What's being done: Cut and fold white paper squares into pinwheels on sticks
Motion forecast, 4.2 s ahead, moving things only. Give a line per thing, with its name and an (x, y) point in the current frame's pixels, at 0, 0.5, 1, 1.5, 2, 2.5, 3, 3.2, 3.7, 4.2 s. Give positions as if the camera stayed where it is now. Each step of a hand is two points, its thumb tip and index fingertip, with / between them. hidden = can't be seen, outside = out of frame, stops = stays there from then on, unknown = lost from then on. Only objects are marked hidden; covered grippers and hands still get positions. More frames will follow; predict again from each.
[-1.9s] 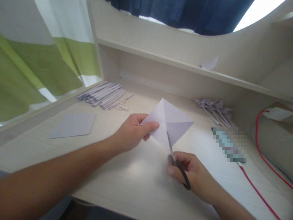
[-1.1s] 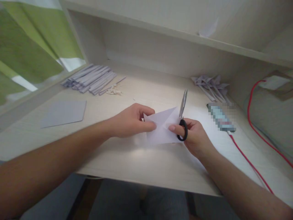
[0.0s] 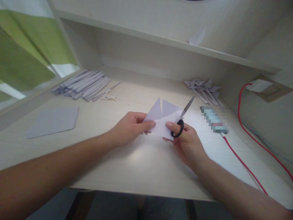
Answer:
creased white paper square: (162, 119) (161, 117) (153, 106) (148, 97) (150, 102) (150, 102) (148, 101) (148, 101) (151, 106) (151, 108)
black-handled scissors: (181, 120) (182, 119) (177, 122) (162, 138) (162, 138) (162, 137) stops
left hand: (157, 124)/(152, 130) (156, 123)/(149, 129) (151, 115)/(148, 118) (144, 106)/(141, 111) (147, 110)/(144, 114) (147, 110)/(144, 115) (147, 109)/(144, 113) (147, 109)/(144, 113) (148, 112)/(146, 116) (149, 113)/(146, 119)
right hand: (166, 123)/(165, 125) (168, 122)/(171, 129) (164, 126)/(165, 134) (151, 148)/(158, 152) (150, 146)/(159, 150) (151, 147)/(161, 151) (151, 147)/(164, 151) stops

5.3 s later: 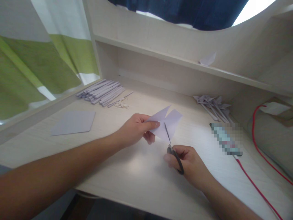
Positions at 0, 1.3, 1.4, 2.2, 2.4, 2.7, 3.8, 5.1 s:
creased white paper square: (164, 122) (164, 122) (163, 120) (166, 137) (165, 138) (161, 145) (162, 117) (161, 114)
black-handled scissors: (172, 150) (172, 150) (171, 151) (196, 137) (200, 135) (190, 139) (184, 138) (172, 152)
left hand: (162, 125)/(158, 133) (161, 124)/(157, 132) (159, 121)/(156, 129) (158, 142)/(152, 146) (158, 142)/(152, 147) (154, 146)/(148, 149) (158, 123)/(151, 131) (158, 120)/(148, 130)
right hand: (160, 158)/(173, 165) (161, 158)/(171, 166) (160, 159)/(170, 166) (175, 140)/(179, 139) (178, 137)/(184, 131) (172, 144)/(176, 144) (171, 142)/(173, 145) (161, 162)/(168, 167)

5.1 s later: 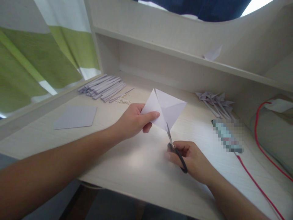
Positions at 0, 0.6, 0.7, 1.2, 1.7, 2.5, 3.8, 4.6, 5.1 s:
creased white paper square: (163, 109) (164, 108) (164, 108) (162, 109) (162, 109) (164, 113) (166, 114) stops
left hand: (160, 114)/(150, 125) (160, 114)/(151, 124) (160, 115)/(151, 124) (160, 114)/(151, 124) (160, 114)/(150, 124) (162, 117)/(150, 129) (163, 120)/(151, 130) stops
right hand: (162, 156)/(169, 162) (163, 156)/(172, 162) (162, 154)/(173, 162) (163, 153)/(175, 162) (162, 152)/(176, 161) stops

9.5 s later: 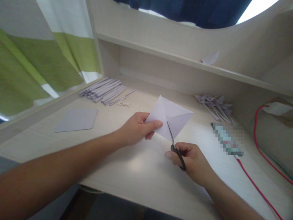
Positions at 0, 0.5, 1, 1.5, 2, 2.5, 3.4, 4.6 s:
creased white paper square: (167, 117) (167, 118) (165, 116) (160, 114) (162, 112) (160, 131) (153, 118) (260, 9)
black-handled scissors: (174, 147) (174, 147) (174, 148) (186, 141) (188, 117) (178, 125) (178, 130) (196, 139)
left hand: (164, 124)/(152, 134) (164, 124)/(152, 134) (162, 121)/(151, 131) (156, 119)/(148, 128) (160, 117)/(153, 125) (163, 131)/(159, 127) (156, 119)/(152, 115) (261, 7)/(227, 31)
right hand: (163, 154)/(176, 162) (163, 153)/(176, 163) (164, 156)/(174, 162) (181, 153)/(189, 154) (174, 125)/(175, 123) (170, 137)/(171, 135) (174, 140)/(180, 144) (251, 86)/(261, 74)

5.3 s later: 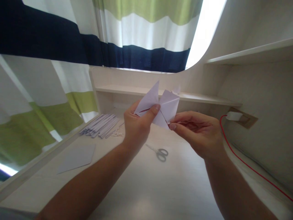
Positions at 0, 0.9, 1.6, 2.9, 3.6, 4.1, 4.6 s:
creased white paper square: (159, 107) (168, 110) (167, 108) (167, 109) (166, 110) (167, 120) (167, 121)
left hand: (160, 105)/(157, 105) (168, 114)/(166, 111) (168, 111)/(166, 112) (169, 112)/(164, 118) (169, 112)/(165, 115) (166, 123)/(167, 121) (168, 123)/(167, 119)
right hand: (170, 125)/(171, 122) (176, 127)/(176, 124) (173, 127)/(172, 122) (172, 124)/(178, 121) (173, 124)/(182, 119) (181, 126)/(183, 108) (172, 119)/(173, 118)

